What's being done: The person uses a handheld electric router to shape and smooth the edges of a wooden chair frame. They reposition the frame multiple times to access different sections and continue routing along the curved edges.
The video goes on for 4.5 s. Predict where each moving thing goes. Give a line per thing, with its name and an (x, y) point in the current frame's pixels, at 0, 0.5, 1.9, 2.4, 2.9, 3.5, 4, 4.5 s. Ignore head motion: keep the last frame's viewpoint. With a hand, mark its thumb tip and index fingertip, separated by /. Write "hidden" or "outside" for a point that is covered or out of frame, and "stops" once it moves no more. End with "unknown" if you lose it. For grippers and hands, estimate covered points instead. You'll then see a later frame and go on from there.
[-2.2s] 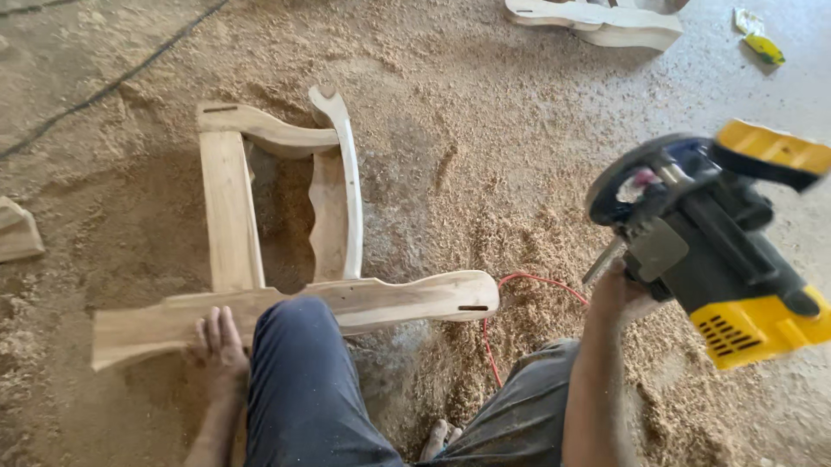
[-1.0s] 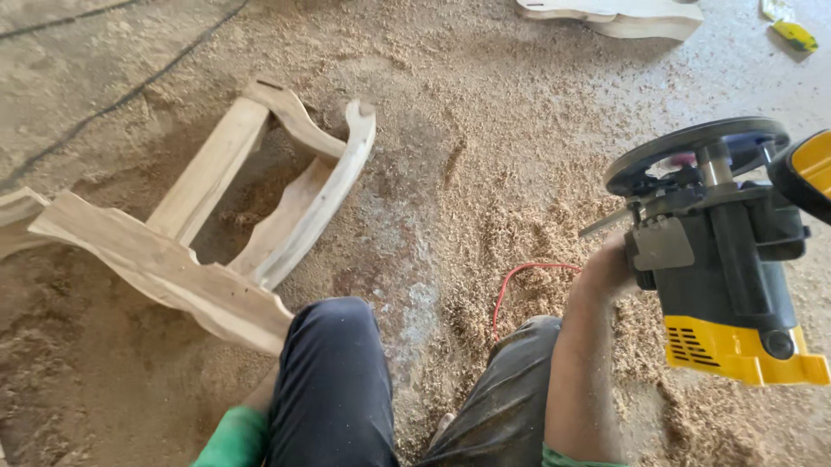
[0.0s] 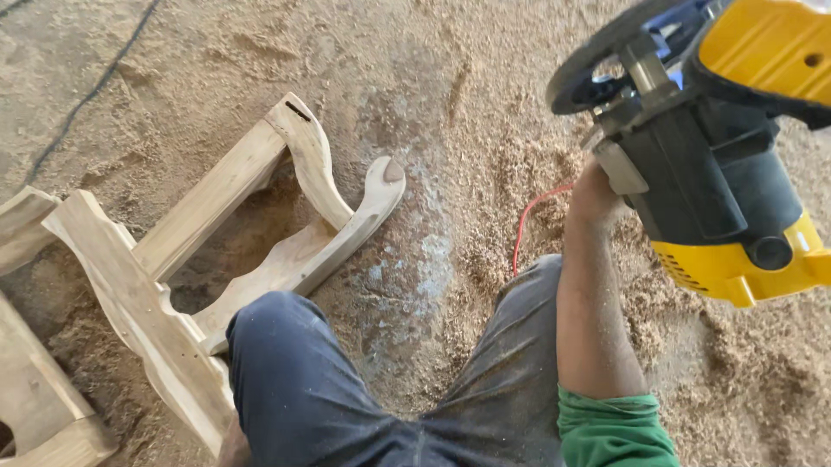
yellow and black electric router: (708, 162) (674, 196) (371, 257) (381, 260) (394, 260) (410, 252) (421, 243) (436, 233)
left hand: (315, 316)/(309, 311) (270, 353)/(266, 349) (320, 213)/(324, 216) (334, 202)/(340, 212) (342, 203)/(348, 211) (358, 196)/(363, 202) (365, 190)/(370, 199) (374, 182)/(379, 191)
right hand: (599, 148)/(616, 139) (581, 161)/(590, 157) (432, 279)/(428, 263) (423, 294)/(428, 276) (424, 288)/(440, 283) (437, 283)/(448, 275) (448, 279)/(454, 267) (466, 265)/(474, 256)

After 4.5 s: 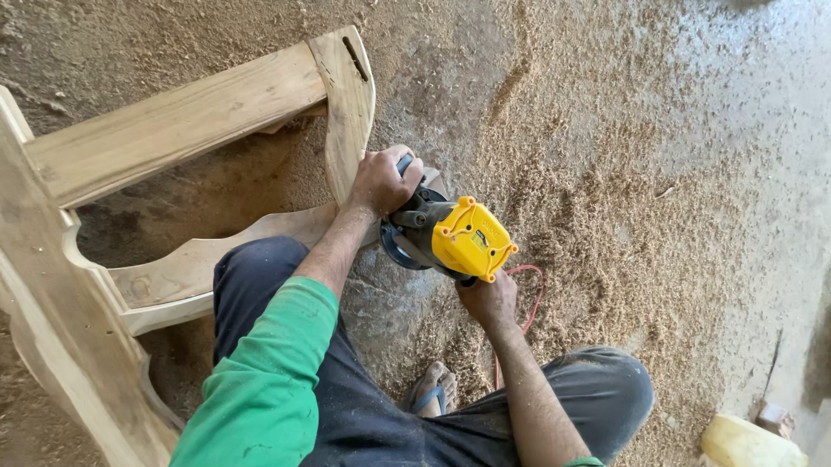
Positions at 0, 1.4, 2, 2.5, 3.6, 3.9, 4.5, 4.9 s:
yellow and black electric router: (452, 235) (481, 202) (481, 165) (464, 144) (461, 163) (445, 186) (368, 200) (342, 210)
left hand: (416, 162)/(411, 170) (433, 137)/(431, 144) (429, 106)/(427, 115) (407, 88)/(403, 110) (417, 98)/(413, 106) (407, 118)/(403, 129) (352, 139)/(347, 147) (317, 167)/(310, 162)
right hand: (461, 270)/(469, 263) (496, 233)/(499, 216) (502, 198)/(508, 193) (492, 182)/(496, 174) (486, 199)/(490, 199) (473, 217)/(475, 218) (421, 237)/(426, 234) (405, 251)/(409, 239)

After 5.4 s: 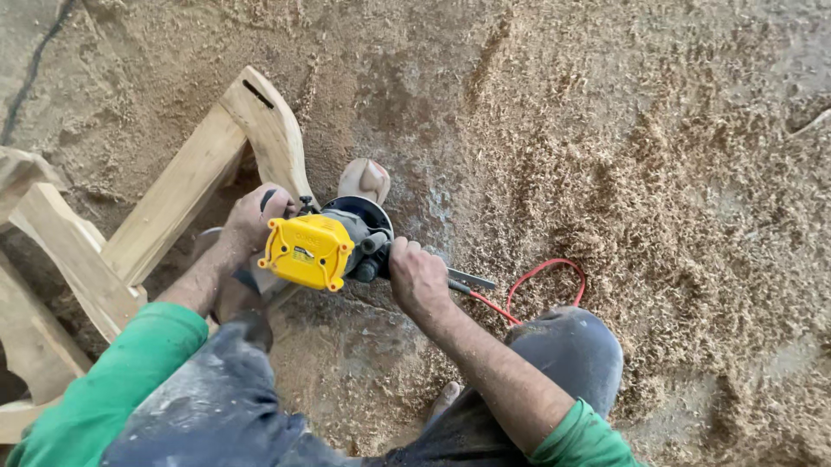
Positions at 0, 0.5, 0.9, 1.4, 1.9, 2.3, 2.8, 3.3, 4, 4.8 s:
yellow and black electric router: (325, 246) (352, 268) (387, 266) (418, 273) (425, 243) (432, 226) (434, 202) (413, 181) (398, 169) (385, 161)
left hand: (285, 199)/(288, 206) (303, 204)/(309, 208) (350, 184)/(352, 186) (381, 173)/(384, 173) (393, 152)/(395, 153) (399, 139)/(401, 140) (395, 115)/(396, 120) (372, 100)/(375, 108) (354, 95)/(355, 100) (338, 94)/(341, 101)
right hand: (403, 269)/(404, 259) (415, 283)/(421, 279) (427, 291)/(437, 280) (459, 317)/(466, 304) (444, 283)/(458, 267) (453, 267)/(464, 250) (462, 246)/(469, 243) (441, 215)/(454, 215) (443, 200)/(450, 207) (437, 190)/(441, 190)

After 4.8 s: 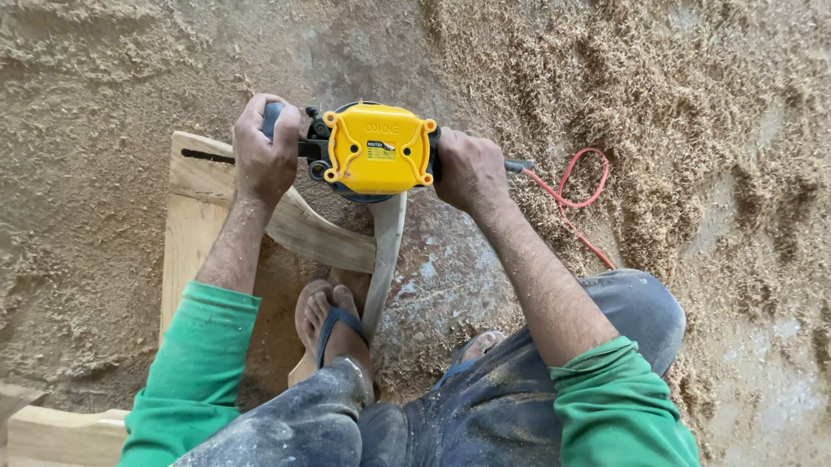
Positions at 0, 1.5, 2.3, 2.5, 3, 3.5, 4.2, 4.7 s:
yellow and black electric router: (374, 152) (352, 173) (355, 200) (357, 210) (373, 227) (382, 247) (385, 256) (366, 209)
left hand: (289, 107)/(289, 113) (266, 126)/(269, 133) (272, 147)/(276, 150) (274, 153)/(279, 155) (296, 167)/(299, 169) (307, 185)/(311, 185) (311, 195)/(312, 198) (281, 153)/(285, 157)
right hand: (437, 151)/(442, 149) (422, 171)/(432, 171) (422, 198)/(433, 200) (426, 203)/(435, 205) (433, 228)/(444, 229) (436, 247)/(449, 249) (431, 255)/(452, 257) (425, 201)/(439, 209)

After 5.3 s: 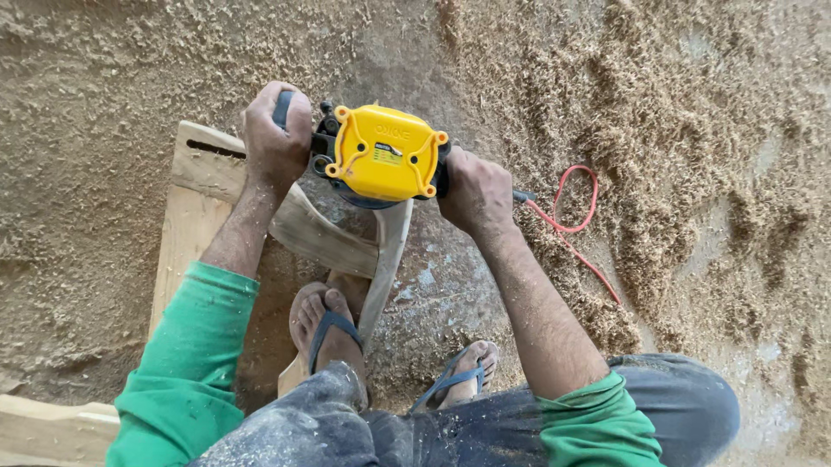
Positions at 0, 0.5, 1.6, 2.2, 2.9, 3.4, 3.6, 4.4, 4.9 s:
yellow and black electric router: (382, 156) (389, 153) (415, 152) (442, 164) (439, 258) (428, 301) (434, 253) (592, 78) (612, 96)
left hand: (298, 93)/(301, 103) (306, 88)/(310, 98) (331, 86)/(335, 95) (370, 88)/(370, 94) (381, 185)/(377, 188) (362, 246)/(357, 241) (373, 187)/(365, 188) (248, 251)/(174, 223) (237, 250)/(173, 225)
right hand: (443, 167)/(452, 171) (446, 164)/(456, 167) (457, 172)/(468, 177) (464, 193)/(481, 190) (467, 276)/(478, 263) (459, 298)/(471, 294) (465, 265)/(477, 251) (553, 154)/(529, 125) (603, 112)/(595, 100)

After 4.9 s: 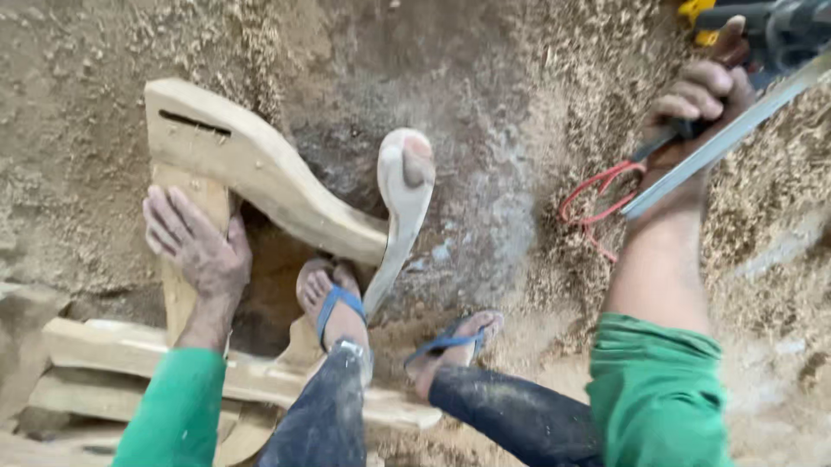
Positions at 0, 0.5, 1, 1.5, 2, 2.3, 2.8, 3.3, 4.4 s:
yellow and black electric router: (766, 45) outside stops
wooden chair side frame: (253, 272) (253, 272) (253, 272) (253, 272) (336, 406) (341, 401) (299, 417) outside outside
left hand: (240, 205)/(164, 180) (250, 246)/(181, 199) outside outside (386, 415)/(371, 405) (375, 413)/(376, 398) outside outside outside
right hand: (740, 71)/(735, 49) (576, 286)/(572, 292) (541, 422)/(534, 406) (576, 403)/(574, 386) (550, 466)/outside outside outside/(488, 426) outside outside

